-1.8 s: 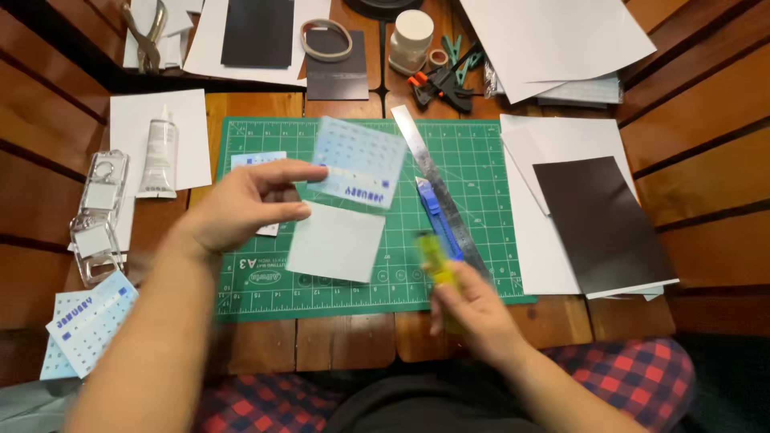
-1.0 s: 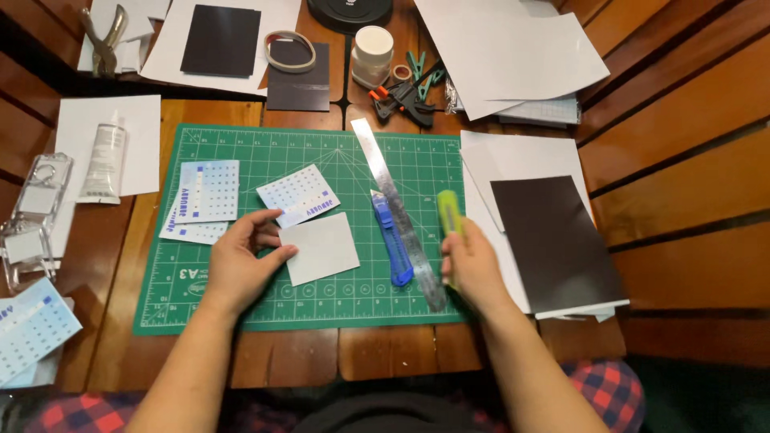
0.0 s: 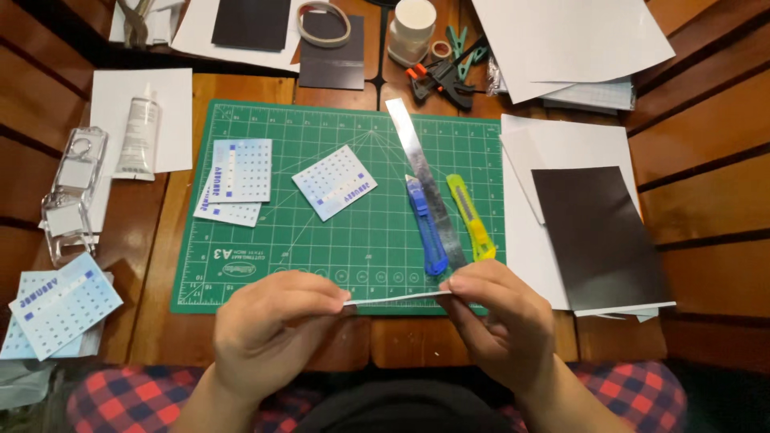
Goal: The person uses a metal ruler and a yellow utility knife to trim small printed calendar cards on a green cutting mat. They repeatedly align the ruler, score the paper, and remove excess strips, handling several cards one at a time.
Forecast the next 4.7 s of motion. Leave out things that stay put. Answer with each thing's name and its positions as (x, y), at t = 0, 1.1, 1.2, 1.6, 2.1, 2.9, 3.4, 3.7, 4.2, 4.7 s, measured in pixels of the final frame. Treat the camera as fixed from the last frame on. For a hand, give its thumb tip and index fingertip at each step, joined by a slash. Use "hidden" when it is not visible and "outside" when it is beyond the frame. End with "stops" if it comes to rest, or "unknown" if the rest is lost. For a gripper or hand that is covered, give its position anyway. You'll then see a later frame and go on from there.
small January calendar card: (334, 183) (334, 183) (334, 183) (334, 183) (334, 183) (334, 183) (334, 183) (334, 183) (341, 177) (357, 181)
small January calendar card: (397, 298) (368, 338) (367, 337) (362, 340) (368, 346) (355, 395) (331, 414) (347, 346) (346, 314) (346, 314)
left hand: (338, 308)/(337, 311) (309, 361)/(313, 363) (306, 367)/(315, 370) (310, 362)/(319, 371) (309, 374)/(327, 379) (321, 355)/(310, 366) (322, 353)/(317, 362) (322, 276)/(316, 277) (344, 207)/(335, 164) (350, 179)/(338, 160)
right hand: (442, 297)/(453, 284) (441, 336)/(450, 326) (441, 343)/(451, 331) (435, 353)/(438, 350) (459, 371)/(464, 366) (446, 354)/(474, 345) (445, 351)/(464, 347) (411, 314)/(411, 295) (405, 264)/(408, 238) (387, 255)/(392, 227)

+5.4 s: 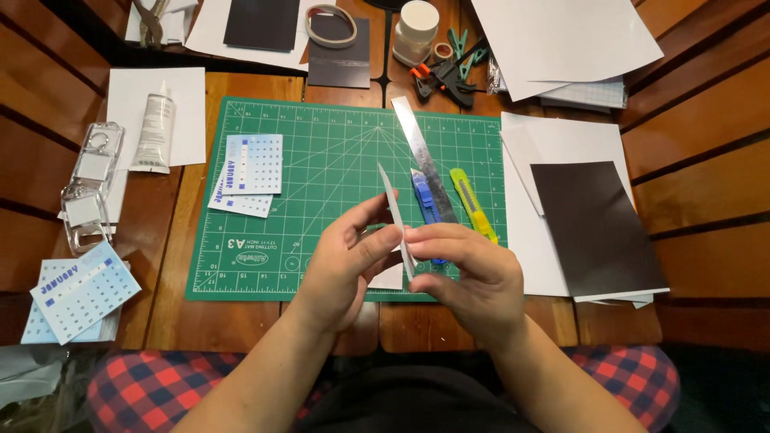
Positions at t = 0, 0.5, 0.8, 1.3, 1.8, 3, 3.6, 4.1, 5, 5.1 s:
small January calendar card: (397, 223) (402, 227) (404, 230) (415, 238) (427, 246) (432, 250) (434, 251) (339, 227) (281, 227) (281, 227)
small January calendar card: (379, 271) (379, 271) (379, 271) (379, 271) (379, 271) (379, 271) (379, 271) (379, 271) (365, 256) (380, 242)
blue utility knife: (428, 210) (428, 210) (428, 210) (428, 210) (428, 210) (428, 210) (428, 210) (428, 210) (404, 198) (408, 199)
left hand: (401, 231)/(402, 193) (400, 240)/(403, 203) (404, 242)/(402, 202) (434, 277)/(400, 204) (442, 286)/(404, 204) (439, 290)/(417, 209) (441, 289)/(418, 210) (321, 240)/(347, 200) (260, 230)/(275, 212) (257, 230)/(276, 215)
right hand: (408, 285)/(412, 248) (416, 287)/(414, 258) (414, 288)/(415, 260) (446, 237)/(440, 205) (438, 236)/(436, 205) (454, 229)/(443, 219) (449, 229)/(441, 222) (438, 229)/(443, 212) (397, 252)/(402, 234) (411, 237)/(417, 223)

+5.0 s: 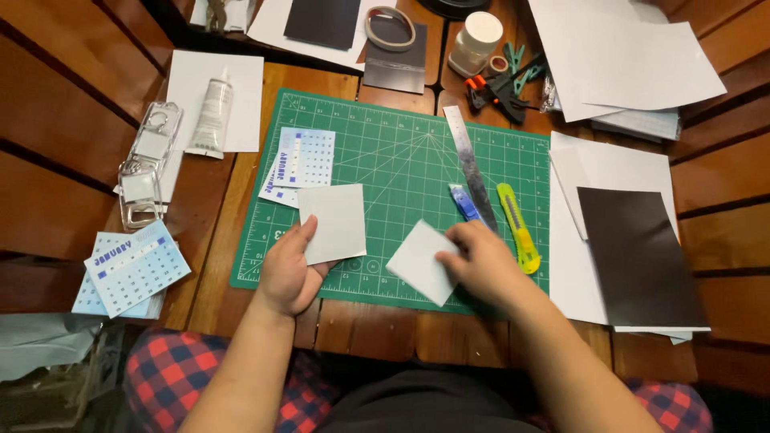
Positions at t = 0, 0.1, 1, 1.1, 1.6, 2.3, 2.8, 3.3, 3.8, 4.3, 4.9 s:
small January calendar card: (332, 223) (332, 223) (332, 224) (332, 224) (330, 224) (333, 226) (332, 224) (391, 193) (397, 205) (388, 182) (384, 179)
small January calendar card: (426, 262) (440, 250) (434, 187) (434, 187) (434, 187) (434, 187) (475, 183) (491, 188) stops
metal ruler: (479, 198) (479, 198) (479, 198) (479, 198) (476, 204) (395, 155) (422, 168) (512, 158) (487, 211) (463, 223) (419, 208)
blue utility knife: (467, 208) (467, 209) (512, 187) (512, 187) (512, 187) (512, 187) (513, 188) (524, 187) stops
left hand: (307, 223)/(322, 207) (304, 223)/(322, 209) (303, 221)/(315, 194) (303, 220)/(313, 194) (312, 229)/(309, 195) (309, 227)/(313, 197) (309, 225)/(312, 196) (396, 222)/(422, 199) (408, 234)/(408, 198) (409, 202)/(404, 174) (412, 197)/(399, 164)
right hand: (440, 259)/(445, 242) (454, 246)/(460, 232) (461, 219)/(481, 180) (470, 252)/(490, 210) (487, 252)/(492, 226) (410, 202)/(434, 175) (456, 192)/(447, 166) (511, 209)/(495, 204) (495, 272)/(513, 236) (474, 277)/(487, 241) (431, 256)/(436, 223)

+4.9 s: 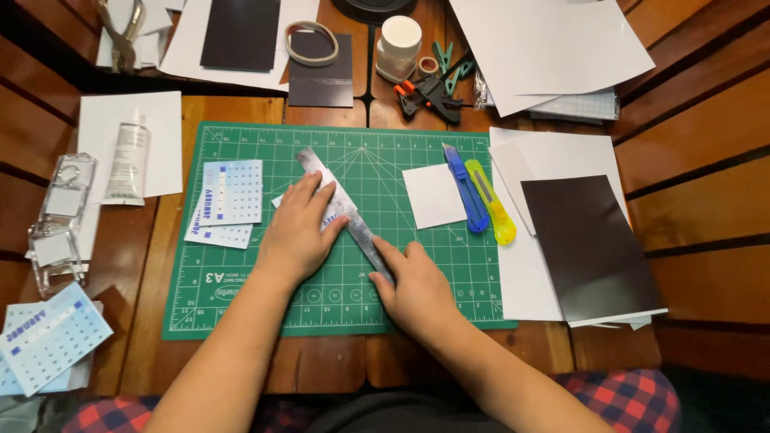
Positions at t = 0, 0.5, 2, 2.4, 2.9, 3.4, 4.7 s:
right hand: (374, 278)/(376, 242) (376, 271)/(378, 240) (376, 274)/(380, 239) (377, 273)/(380, 238) (378, 272)/(380, 238) (377, 272)/(380, 238) (491, 211)/(503, 192)

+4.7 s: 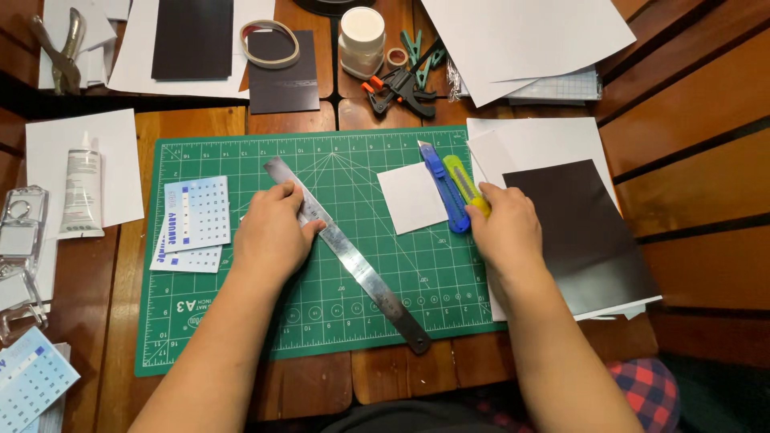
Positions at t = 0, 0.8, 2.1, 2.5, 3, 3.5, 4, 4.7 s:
yellow utility knife: (470, 194) (476, 203) (453, 224) (462, 227) (437, 226) (334, 210) (309, 207) (294, 210)
left hand: (321, 231)/(300, 195) (319, 231)/(298, 196) (319, 229)/(297, 193) (319, 229)/(296, 193) (316, 227)/(294, 192) (319, 229)/(294, 191) (317, 228)/(294, 190) (307, 216)/(293, 190)
right hand: (471, 209)/(484, 187) (482, 218)/(475, 189) (466, 218)/(440, 229) (468, 220)/(449, 248) (441, 228)/(423, 218) (335, 222)/(331, 190) (314, 218)/(309, 187) (306, 215)/(297, 190)

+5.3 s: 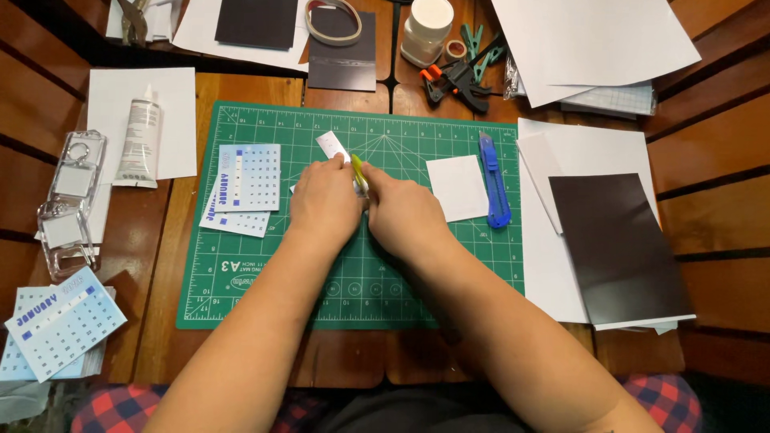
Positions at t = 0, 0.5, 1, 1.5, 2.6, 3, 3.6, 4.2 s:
yellow utility knife: (363, 185) (373, 196) (386, 213) (398, 226) (416, 156) (399, 159) (365, 175) (361, 177)
right hand: (376, 194)/(365, 172) (386, 208)/(374, 183) (401, 231)/(388, 203) (412, 242)/(397, 214) (393, 182)/(397, 183) (399, 174)/(399, 146) (370, 186)/(368, 162) (369, 181)/(362, 159)

